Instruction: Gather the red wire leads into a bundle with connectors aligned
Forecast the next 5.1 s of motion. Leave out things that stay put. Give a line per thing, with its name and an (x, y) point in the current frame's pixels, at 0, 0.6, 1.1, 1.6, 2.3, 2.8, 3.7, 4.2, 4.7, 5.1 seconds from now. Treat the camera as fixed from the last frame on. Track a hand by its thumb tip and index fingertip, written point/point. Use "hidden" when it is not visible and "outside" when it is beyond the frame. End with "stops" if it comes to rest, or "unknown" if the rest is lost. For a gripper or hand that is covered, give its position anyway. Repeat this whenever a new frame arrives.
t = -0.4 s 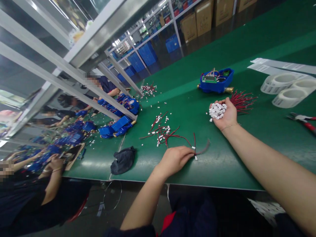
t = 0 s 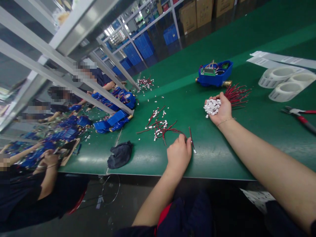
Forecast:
bundle of red wire leads with white connectors: (224, 102) (224, 102) (224, 102) (219, 104) (198, 111) (202, 109) stops
red wire lead with white connector: (192, 140) (184, 141) (181, 147) (179, 138) hidden hidden hidden hidden hidden hidden
left hand: (190, 140)/(186, 141) (178, 151)/(179, 152) (178, 158)/(173, 157) (177, 150)/(178, 151) (163, 121)/(162, 121) (149, 138)/(149, 137) unknown
right hand: (223, 89)/(220, 98) (222, 91)/(219, 98) (222, 93)/(220, 99) (214, 96)/(213, 101) (191, 103)/(193, 112) (198, 102)/(197, 108) stops

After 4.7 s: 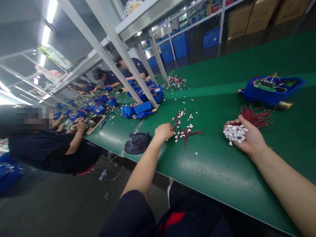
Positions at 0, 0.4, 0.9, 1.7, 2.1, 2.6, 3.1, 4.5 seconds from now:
bundle of red wire leads with white connectors: (245, 125) (245, 126) (243, 126) (232, 135) (238, 129) (235, 130) (242, 125) (240, 126)
red wire lead with white connector: hidden hidden (196, 112) (220, 131) (217, 121) hidden hidden hidden
left hand: (172, 133)/(172, 131) (168, 130)/(168, 130) (192, 118)/(189, 119) (220, 128)/(214, 130) (191, 112)/(190, 114) (231, 136)/(233, 132) (177, 115)/(175, 115) (173, 118)/(171, 117)
right hand: (240, 117)/(239, 122) (239, 117)/(240, 121) (236, 116)/(237, 121) (220, 130)/(220, 137) (227, 123)/(227, 129) (225, 122)/(222, 126) (235, 115)/(235, 121) (234, 117)/(234, 120)

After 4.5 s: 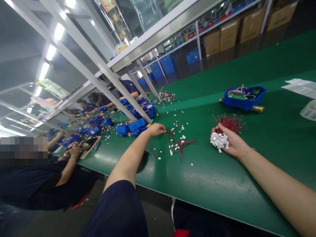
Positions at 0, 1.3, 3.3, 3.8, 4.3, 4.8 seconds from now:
bundle of red wire leads with white connectors: (225, 132) hidden hidden (226, 133) (225, 134) (216, 140)
red wire lead with white connector: (168, 133) (169, 123) hidden hidden hidden hidden
left hand: (166, 131)/(165, 131) (168, 130)/(167, 129) (178, 140)/(179, 139) (177, 143)/(177, 141) (168, 136)/(168, 136) (194, 134)/(195, 135)

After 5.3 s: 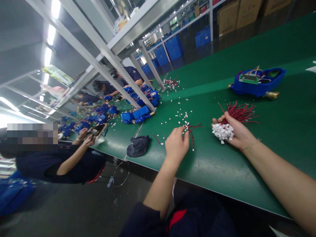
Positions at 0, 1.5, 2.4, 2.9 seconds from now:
red wire lead with white connector: (157, 139) (157, 139) (158, 137) (174, 131)
left hand: (188, 134)/(186, 130) (175, 159)/(170, 159) (158, 145)/(156, 147) (174, 138)/(173, 139)

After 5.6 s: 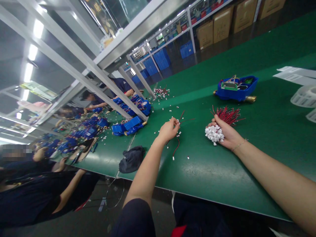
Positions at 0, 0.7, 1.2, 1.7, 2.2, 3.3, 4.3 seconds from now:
bundle of red wire leads with white connectors: (221, 125) (213, 129) (218, 127) (212, 133) (216, 126) (210, 134) (259, 106)
red wire lead with white connector: (176, 149) (176, 149) (178, 143) (200, 130) hidden hidden hidden
red wire lead with white connector: hidden (170, 139) (170, 139) (170, 139) (168, 124) (200, 131) hidden
left hand: (180, 125)/(180, 125) (207, 133)/(206, 135) (175, 150)/(171, 152) (203, 138)/(202, 139) (170, 126)/(170, 125) (201, 138)/(199, 141) (135, 160)/(134, 152)
right hand: (213, 114)/(213, 122) (202, 126)/(200, 126) (211, 118)/(211, 123) (201, 128)/(201, 134) (210, 119)/(209, 125) (197, 132)/(195, 129) (268, 90)/(261, 97)

